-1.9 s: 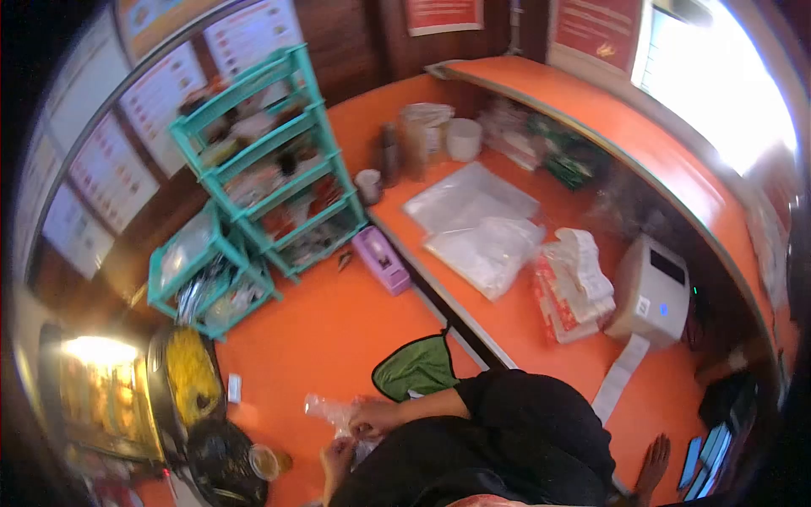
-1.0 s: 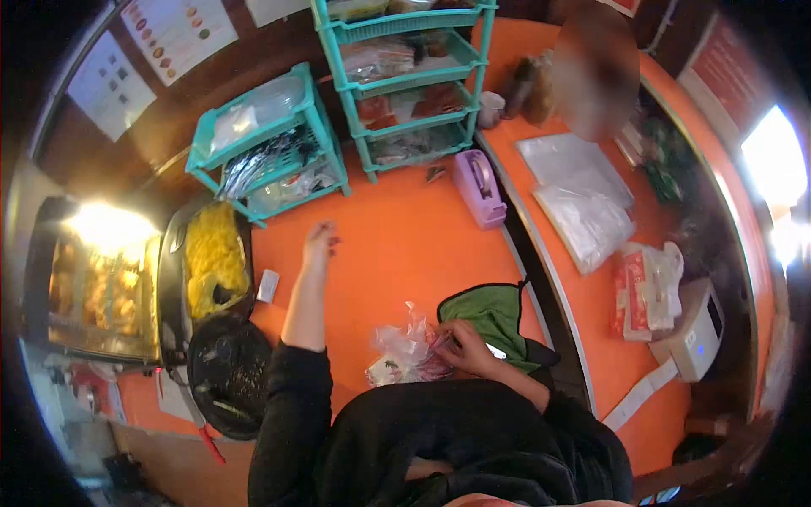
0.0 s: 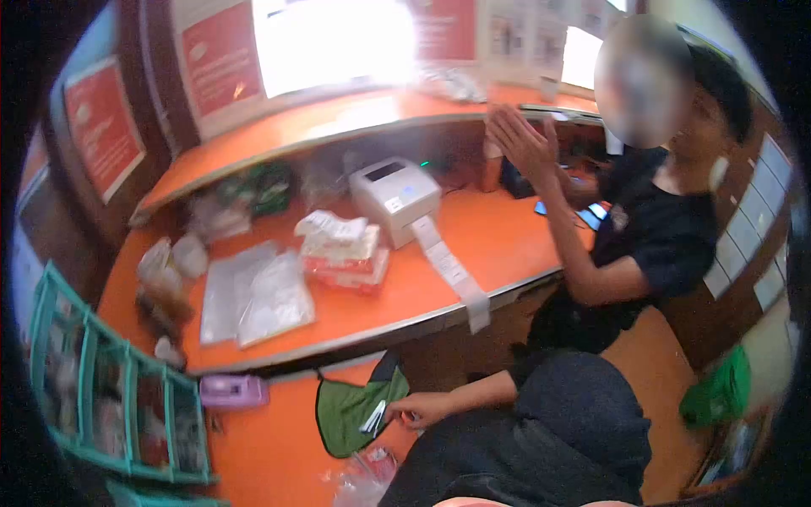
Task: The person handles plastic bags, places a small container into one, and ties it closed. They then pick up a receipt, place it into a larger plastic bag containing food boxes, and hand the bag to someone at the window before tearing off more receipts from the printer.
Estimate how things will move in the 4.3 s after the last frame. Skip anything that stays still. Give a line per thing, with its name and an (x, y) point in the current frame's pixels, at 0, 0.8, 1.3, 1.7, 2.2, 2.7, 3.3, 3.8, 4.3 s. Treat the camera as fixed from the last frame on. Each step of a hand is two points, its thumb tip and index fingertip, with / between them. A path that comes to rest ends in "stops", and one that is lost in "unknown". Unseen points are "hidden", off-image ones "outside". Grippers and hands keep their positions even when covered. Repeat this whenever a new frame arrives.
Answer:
bundle of clear plastic bags: hidden outside outside outside outside outside outside outside (232, 474)
wide clear plastic bag: hidden hidden hidden hidden hidden outside (236, 476) (198, 397) hidden
left hand: outside outside outside outside outside outside outside outside (249, 504)/(242, 487)
right hand: (404, 429)/(388, 421) (327, 466)/(289, 449) outside (242, 478)/(232, 479) (236, 474)/(220, 474) (267, 504)/(242, 501) (210, 437)/(211, 440) (193, 398)/(193, 389) (203, 415)/(197, 404)

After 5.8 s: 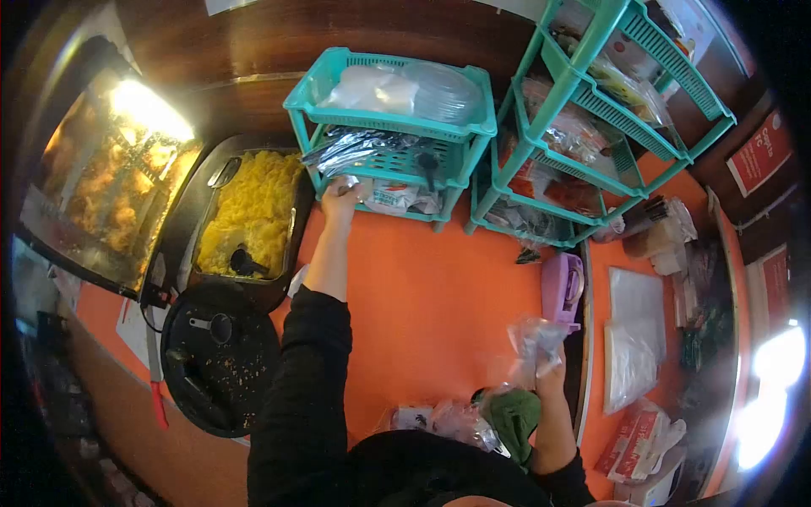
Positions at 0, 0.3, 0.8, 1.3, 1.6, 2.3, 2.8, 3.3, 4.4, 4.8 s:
bundle of clear plastic bags: (535, 345) (426, 281) (363, 195) (357, 208) (360, 212) (404, 255) (373, 231) (372, 203) (364, 204) (364, 197)
narrow clear plastic bag: hidden hidden hidden hidden hidden hidden hidden (346, 220) (269, 283) (481, 396)
left hand: (359, 184)/(345, 176) (352, 194)/(333, 190) (340, 198)/(338, 197) (341, 198)/(344, 200) (351, 207)/(351, 198) (375, 196)/(371, 186) (365, 211)/(364, 204) (344, 210)/(344, 210) (250, 348)/(248, 334) (407, 422)/(413, 404)
right hand: (536, 346)/(540, 328) (429, 279)/(428, 254) (375, 204)/(369, 188) (369, 211)/(358, 195) (367, 211)/(360, 196) (404, 258)/(402, 238) (393, 231)/(391, 206) (381, 177)/(383, 164) (382, 217)/(398, 185) (511, 430)/(469, 364)

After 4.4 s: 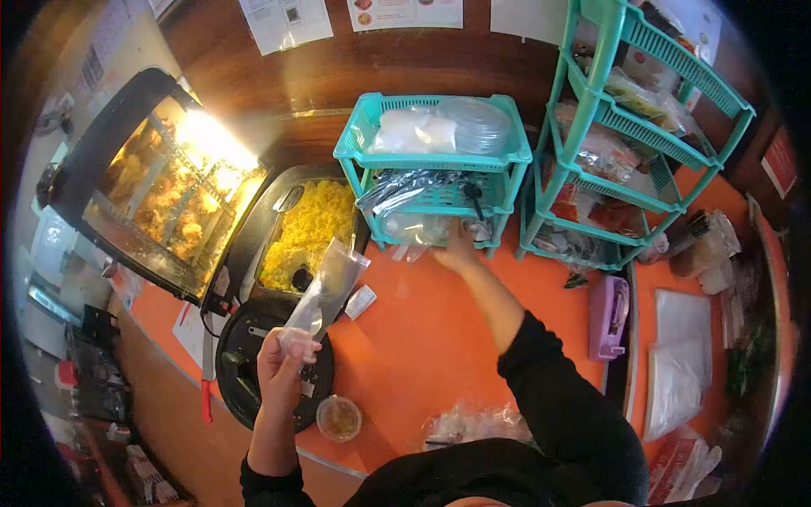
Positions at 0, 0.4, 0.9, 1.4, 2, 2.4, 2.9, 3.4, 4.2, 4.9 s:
narrow clear plastic bag: (326, 294) (505, 403) (553, 479) (567, 484) outside outside outside outside outside outside
left hand: (303, 347)/(303, 335) (435, 423)/(441, 406) outside unknown
right hand: (434, 243)/(448, 213) (528, 437)/(495, 372) (609, 461)/(605, 456) (641, 481)/(641, 474) outside outside outside outside outside outside

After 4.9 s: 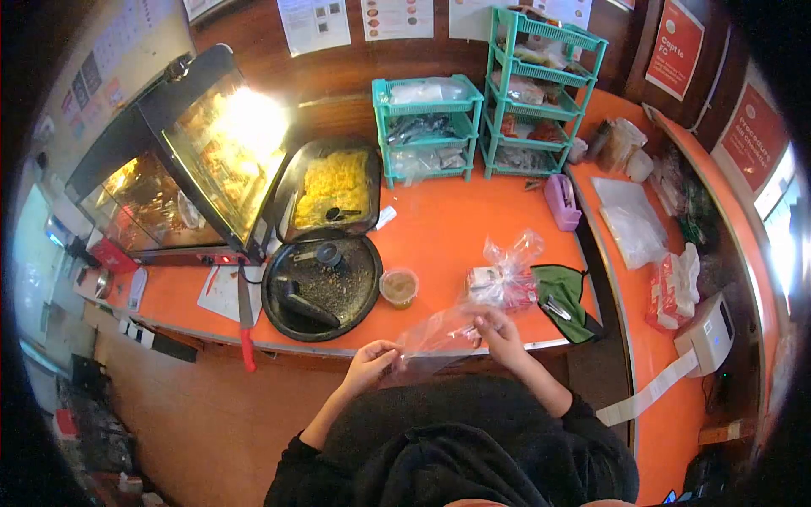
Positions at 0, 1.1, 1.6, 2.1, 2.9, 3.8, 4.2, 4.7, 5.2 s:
narrow clear plastic bag: (437, 340) (411, 356) (378, 357) (406, 359) (401, 358) (412, 356) (408, 350) (435, 336) (448, 327)
left hand: (392, 353)/(396, 335) (399, 358)/(389, 325) (367, 366)/(372, 367) (391, 377)/(392, 355) (394, 372)/(389, 344) (398, 346)/(398, 336) (389, 338)/(388, 332) (405, 346)/(409, 344) (436, 356)/(432, 339)
right hand: (478, 319)/(465, 311) (434, 344)/(436, 341) (413, 368)/(412, 370) (421, 353)/(420, 361) (418, 339)/(410, 353) (440, 353)/(448, 346) (426, 366)/(427, 357) (462, 314)/(460, 301) (464, 303)/(473, 284)

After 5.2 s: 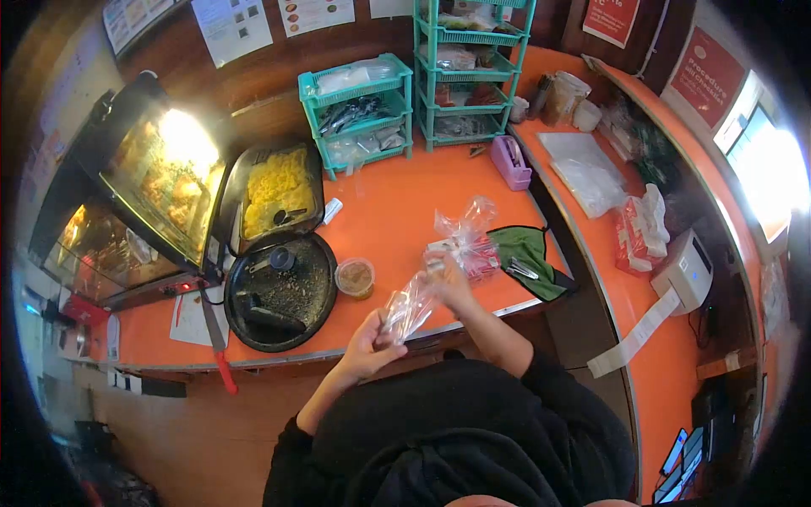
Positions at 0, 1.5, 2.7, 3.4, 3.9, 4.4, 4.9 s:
narrow clear plastic bag: (408, 311) (364, 342) (399, 320) (402, 328) (397, 306) (391, 293) (388, 294)
small lidded cup of brown sauce: (355, 278) (355, 278) (391, 302) (395, 320) (396, 305) (392, 294) (389, 298)
left hand: (400, 343)/(391, 326) (339, 353)/(342, 334) (375, 313)/(368, 292) (367, 313)/(372, 314) (362, 299)/(367, 301) (355, 300)/(350, 306) (376, 277)/(372, 260)
right hand: (421, 282)/(427, 261) (392, 338)/(393, 330) (395, 316)/(378, 292) (427, 325)/(433, 319) (418, 283)/(416, 270) (421, 263)/(419, 250) (398, 271)/(399, 266)

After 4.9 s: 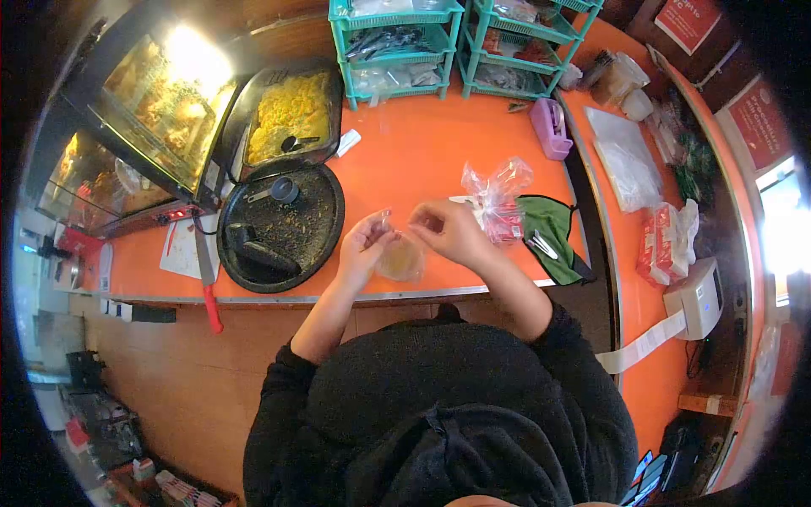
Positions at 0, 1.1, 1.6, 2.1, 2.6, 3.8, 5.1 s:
narrow clear plastic bag: (399, 253) (403, 258) (388, 264) (393, 262) (384, 260) hidden (425, 253)
small lidded cup of brown sauce: (399, 259) (403, 264) (389, 271) (395, 272) hidden hidden (439, 252)
left hand: (387, 231)/(386, 210) (400, 248)/(394, 205) (384, 237)/(378, 209) (391, 257)/(386, 225) (382, 251)/(382, 237) (446, 184)/(444, 173) (406, 254)/(395, 238)
right hand: (415, 229)/(417, 223) (404, 245)/(400, 237) (382, 265)/(387, 257) (397, 263)/(402, 250) (392, 256)/(391, 244) (413, 220)/(407, 202) (419, 237)/(414, 233)

